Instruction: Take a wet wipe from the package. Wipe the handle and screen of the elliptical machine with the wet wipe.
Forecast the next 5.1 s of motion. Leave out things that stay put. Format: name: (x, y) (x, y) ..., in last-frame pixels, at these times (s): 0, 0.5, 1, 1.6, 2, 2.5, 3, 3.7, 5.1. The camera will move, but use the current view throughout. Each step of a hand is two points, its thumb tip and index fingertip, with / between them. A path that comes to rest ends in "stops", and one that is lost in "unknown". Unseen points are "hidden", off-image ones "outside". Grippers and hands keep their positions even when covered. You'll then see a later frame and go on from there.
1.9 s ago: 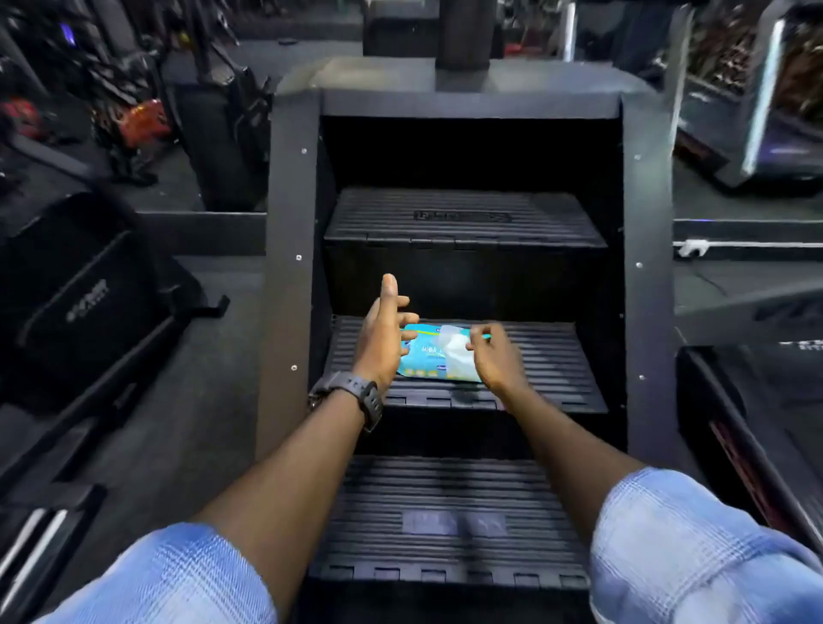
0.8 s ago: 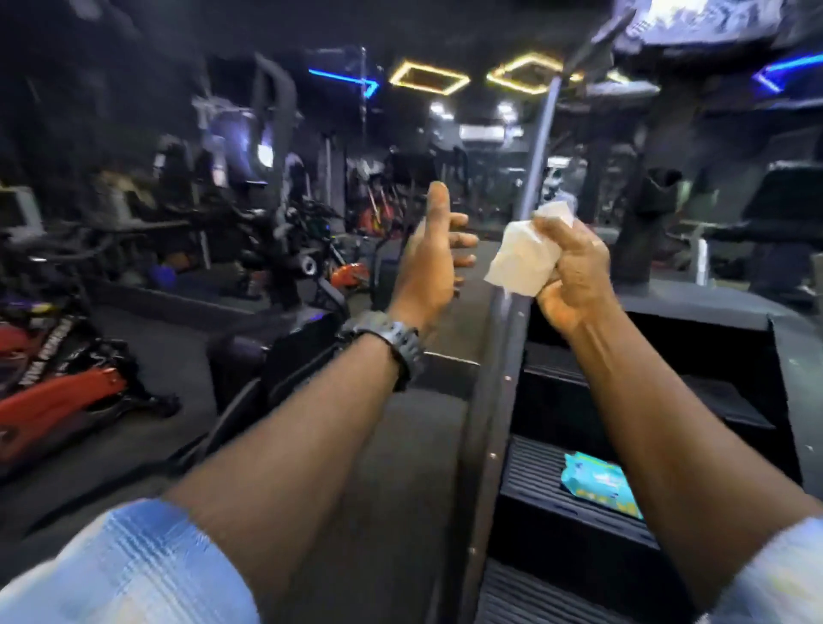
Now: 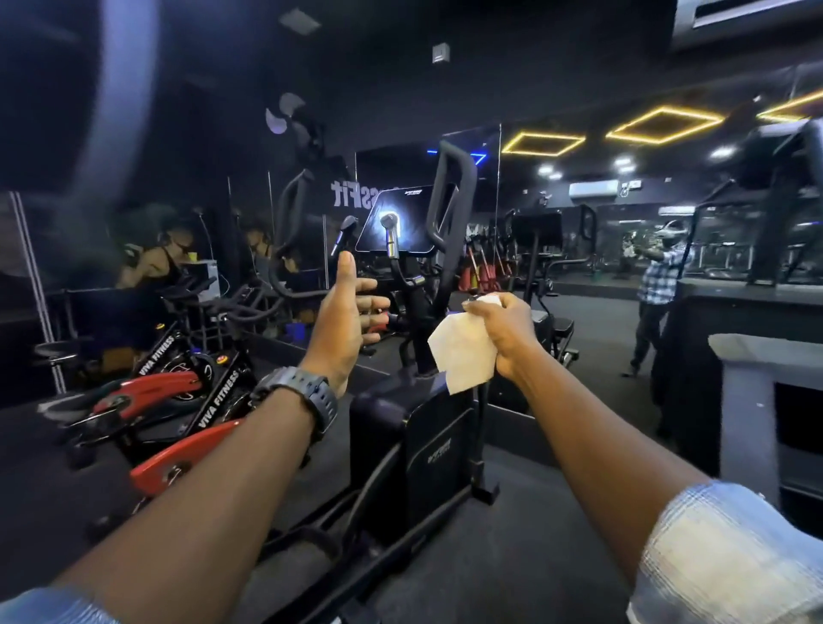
white wet wipe: (463, 347) (452, 290) (444, 250) (453, 217) (461, 187) (465, 158) (454, 156) (437, 164) (432, 246)
left hand: (343, 254)/(381, 283) (376, 238)/(399, 255) (410, 214)/(427, 225) (427, 203)/(435, 199) (428, 199)/(435, 195) (438, 200)/(435, 180) (436, 205)/(427, 179) (428, 201)/(421, 190) (406, 197)/(430, 200)
right hand: (464, 306)/(474, 304) (473, 253)/(460, 248) (444, 242)/(443, 233) (443, 244)/(450, 242) (453, 200)/(452, 193) (456, 168)/(464, 143) (448, 149)/(462, 166) (440, 168)/(443, 163) (439, 258)/(439, 243)

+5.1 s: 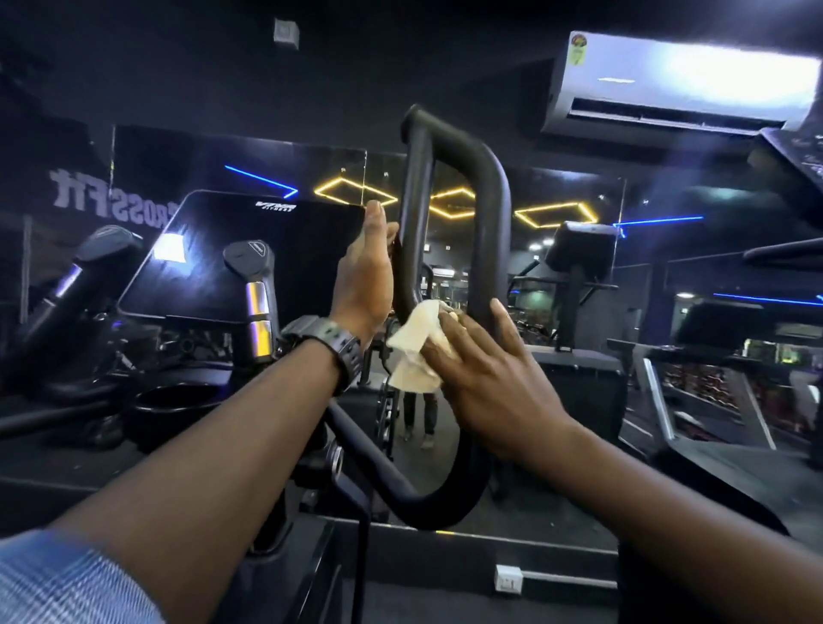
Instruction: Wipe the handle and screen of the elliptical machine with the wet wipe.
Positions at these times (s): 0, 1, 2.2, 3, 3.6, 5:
white wet wipe: (418, 346) (466, 374) (484, 288) (411, 197) (478, 172) (480, 274)
left hand: (379, 201)/(415, 226) (464, 332)/(453, 330) (437, 240)/(413, 207) (405, 188)/(418, 185) (408, 203)/(430, 221) (442, 261)/(428, 236)
right hand: (448, 383)/(433, 339) (463, 429)/(468, 367) (471, 335)/(471, 284) (414, 240)/(385, 203) (490, 180)/(495, 187) (482, 278)/(497, 252)

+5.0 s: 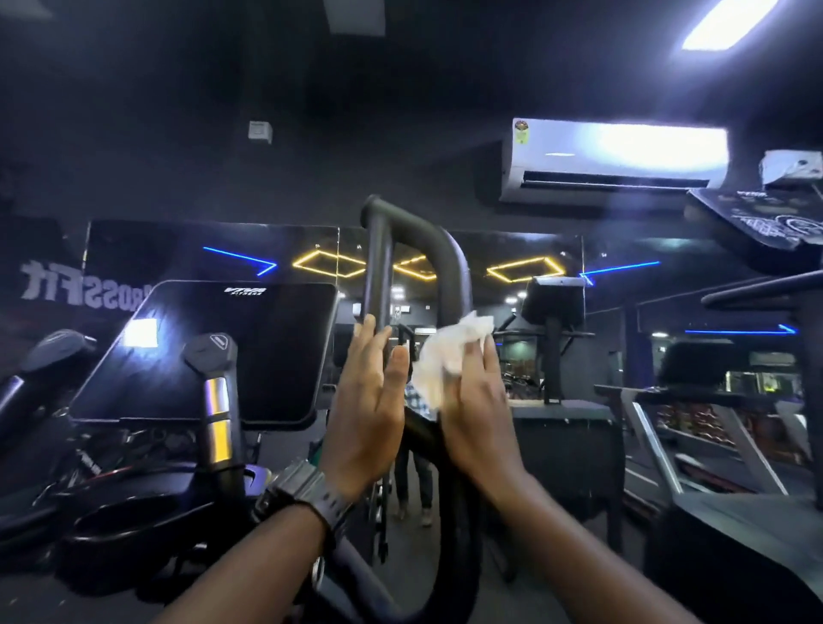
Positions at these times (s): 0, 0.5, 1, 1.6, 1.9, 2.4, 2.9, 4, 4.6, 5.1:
white wet wipe: (446, 354) (463, 314) (468, 341) (481, 551) (426, 471) hidden hidden outside (356, 601) (331, 574)
left hand: (403, 350)/(390, 321) (479, 336)/(459, 310) (465, 361)/(445, 341) (432, 523)/(456, 490) (389, 537)/(420, 487) (367, 578)/(400, 525) (462, 543)/(452, 527) (485, 575)/(424, 571) (431, 585)/(409, 569) (393, 619)/(372, 606)
right hand: (447, 360)/(461, 330) (474, 293)/(436, 330) (471, 319)/(419, 360) (484, 533)/(431, 524) (429, 511)/(420, 464) (419, 589)/(434, 574) (438, 539)/(419, 524) outside outside/(363, 617) (357, 606)/(327, 565)

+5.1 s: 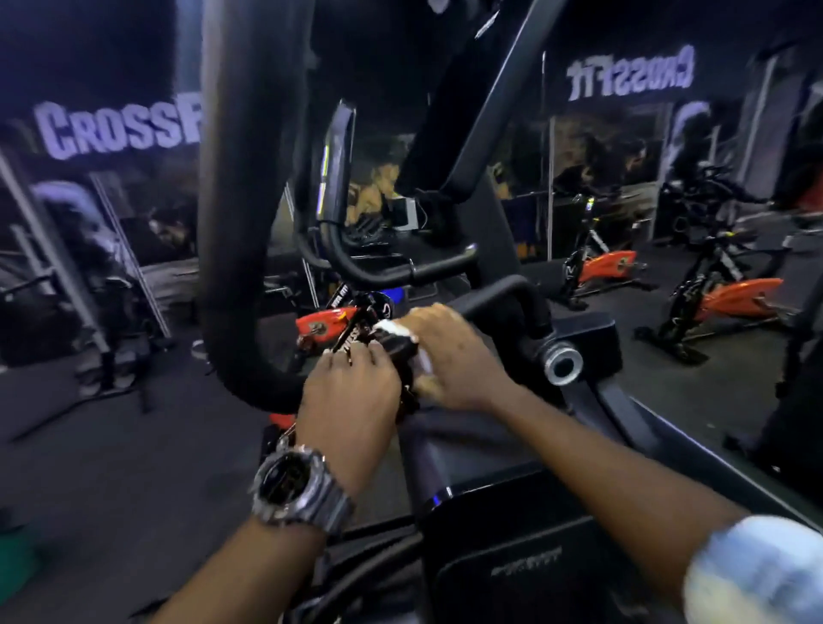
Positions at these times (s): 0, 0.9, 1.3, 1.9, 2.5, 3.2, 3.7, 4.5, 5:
white wet wipe: (399, 335) (482, 306) (481, 311) (494, 296) (518, 306) hidden hidden (269, 189) (295, 79)
left hand: (373, 389)/(367, 367) (428, 360)/(404, 325) (445, 348)/(429, 318) (447, 322)/(444, 304) (468, 328)/(450, 307) (283, 397)/(279, 385) (157, 276)/(187, 219) (149, 145)/(201, 80) (149, 211)/(253, 138)
right hand: (420, 375)/(403, 327) (484, 282)/(484, 297) (480, 280)/(478, 298) (510, 268)/(497, 281) (521, 267)/(512, 284) (295, 370)/(279, 372) unknown

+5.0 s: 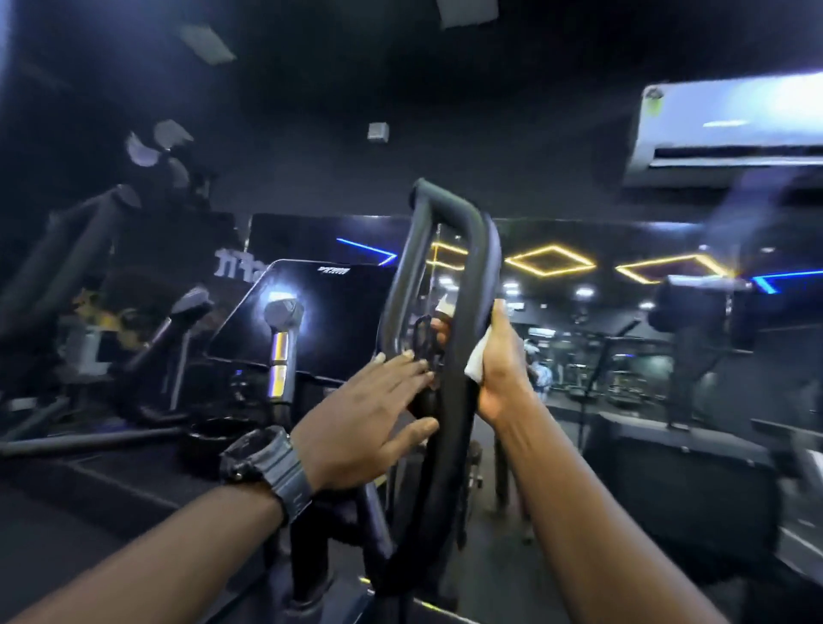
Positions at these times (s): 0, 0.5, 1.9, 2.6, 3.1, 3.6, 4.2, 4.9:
white wet wipe: (477, 356) (474, 208) hidden (380, 315) (398, 289) (271, 310) (259, 353) (290, 344)
left hand: (437, 420)/(430, 369) (408, 370)/(421, 337) (388, 413)/(382, 369) (357, 324)/(377, 326) (382, 281)/(401, 275) (272, 264)/(297, 286) (254, 281)/(283, 304) (269, 304)/(288, 299)
right hand: (492, 300)/(433, 315) (431, 170)/(430, 209) (369, 325)/(394, 330) (376, 384)/(389, 327) (384, 349)/(392, 281) (276, 349)/(279, 307) (247, 386)/(268, 351) (269, 340)/(280, 345)

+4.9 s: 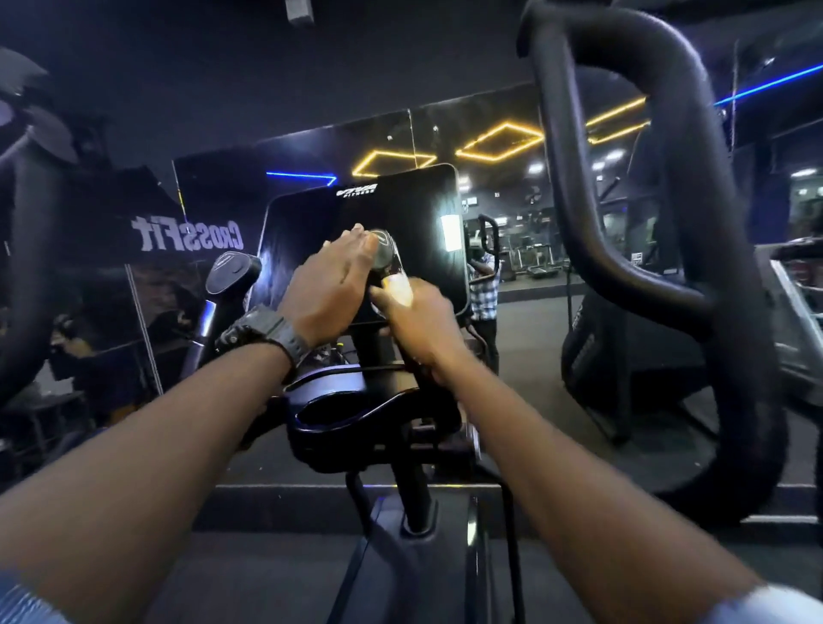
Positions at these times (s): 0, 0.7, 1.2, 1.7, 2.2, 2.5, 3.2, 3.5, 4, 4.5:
white wet wipe: (397, 288) (399, 356) (400, 306) (436, 383) (449, 425) (425, 412) (407, 334) (363, 234) (351, 229) (386, 314)
left hand: (369, 241)/(373, 230) (353, 243)/(374, 248) (370, 290)/(359, 264) (378, 397)/(393, 390) (373, 421)/(385, 409) (369, 420)/(382, 410) (384, 429)/(400, 392) (383, 428)/(399, 390) (383, 420)/(400, 386) (378, 421)/(395, 396)
right hand: (373, 291)/(381, 294) (397, 302)/(394, 349) (407, 254)/(406, 305) (456, 323)/(410, 362) (451, 404)/(442, 411) (427, 389)/(425, 388) (416, 238)/(398, 292) (388, 183)/(344, 249) (353, 189)/(348, 246) (386, 345)/(392, 291)

